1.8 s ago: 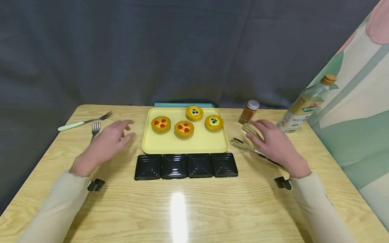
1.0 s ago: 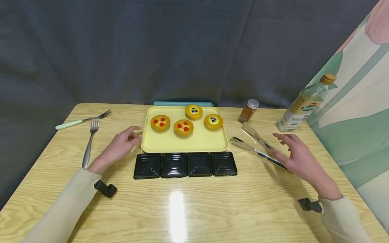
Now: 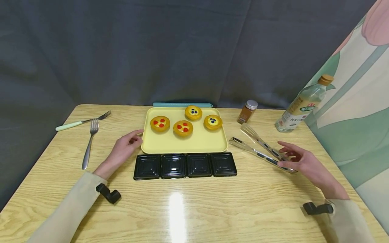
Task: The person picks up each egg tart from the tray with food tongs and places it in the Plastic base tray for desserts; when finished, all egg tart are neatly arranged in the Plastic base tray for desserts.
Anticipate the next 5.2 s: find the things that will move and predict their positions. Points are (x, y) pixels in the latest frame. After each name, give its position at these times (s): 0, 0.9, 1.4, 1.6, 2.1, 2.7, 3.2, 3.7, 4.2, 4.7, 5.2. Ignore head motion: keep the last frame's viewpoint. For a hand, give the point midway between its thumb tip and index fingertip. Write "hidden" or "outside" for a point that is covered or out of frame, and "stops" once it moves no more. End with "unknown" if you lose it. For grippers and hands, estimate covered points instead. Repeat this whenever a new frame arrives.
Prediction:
metal food tongs: (260, 148) (258, 147) (258, 145) (257, 143) (253, 138) (239, 130) (234, 129) (231, 129) stops
right hand: (284, 152) (272, 153) (274, 152) (274, 151) (268, 145) (256, 137) (250, 136) stops

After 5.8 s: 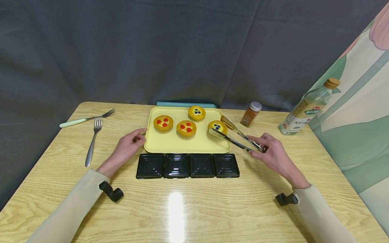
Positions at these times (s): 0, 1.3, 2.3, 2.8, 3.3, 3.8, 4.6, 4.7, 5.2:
metal food tongs: (238, 137) (250, 158) (255, 172) (255, 172) (255, 173) (256, 169) (246, 156) (244, 154) (232, 146)
egg tart with blueberries: (218, 128) (224, 146) (227, 160) stops
right hand: (254, 144) (266, 165) (272, 180) (271, 181) (271, 182) (272, 177) (261, 163) (259, 162) (250, 153)

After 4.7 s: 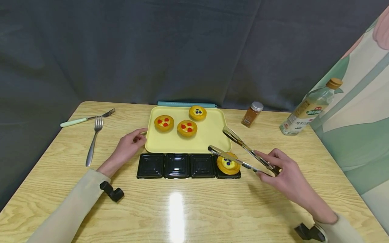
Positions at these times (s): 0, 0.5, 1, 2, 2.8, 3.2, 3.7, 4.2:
metal food tongs: (245, 155) (233, 146) (222, 141) (210, 134) (207, 134) (208, 134) (211, 135) (216, 140)
right hand: (260, 162) (251, 154) (239, 148) (226, 141) (223, 140) (224, 141) (227, 143) (233, 148)

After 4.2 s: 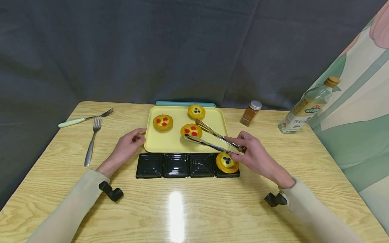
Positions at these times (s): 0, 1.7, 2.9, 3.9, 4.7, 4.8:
metal food tongs: (215, 139) (230, 167) (230, 169) (231, 148) (226, 133) (224, 132)
egg tart with red berries: (191, 132) (202, 157) (202, 161) stops
right hand: (232, 147) (248, 173) (248, 174) (249, 155) (243, 140) (242, 139)

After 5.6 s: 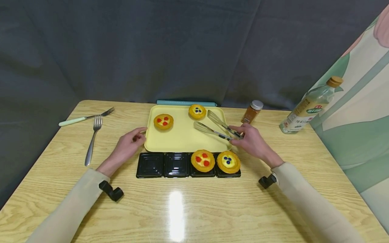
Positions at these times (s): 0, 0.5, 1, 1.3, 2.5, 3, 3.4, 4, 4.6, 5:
metal food tongs: (219, 128) (216, 124) (214, 121) (214, 121) (218, 129) (220, 134) (220, 138) (216, 149) (209, 161) (207, 166)
egg tart with blueberries: (197, 111) (197, 111) (197, 111) (197, 112) (196, 118) (195, 121) (193, 125) (187, 137) (177, 152) (174, 158)
right hand: (235, 134) (232, 130) (230, 128) (230, 128) (233, 135) (236, 142) (237, 146) (234, 158) (228, 167) (225, 170)

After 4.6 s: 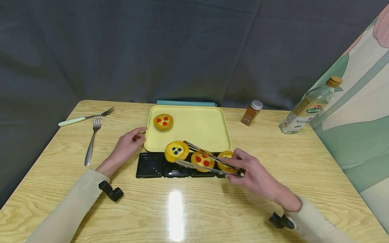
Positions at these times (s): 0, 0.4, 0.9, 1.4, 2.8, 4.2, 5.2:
metal food tongs: (208, 161) (207, 166) (207, 167) (208, 167) (200, 138) (184, 124) (180, 124)
egg tart with blueberries: (177, 152) (174, 158) (174, 161) stops
right hand: (228, 167) (225, 170) (225, 170) (227, 170) (219, 143) (201, 127) (197, 128)

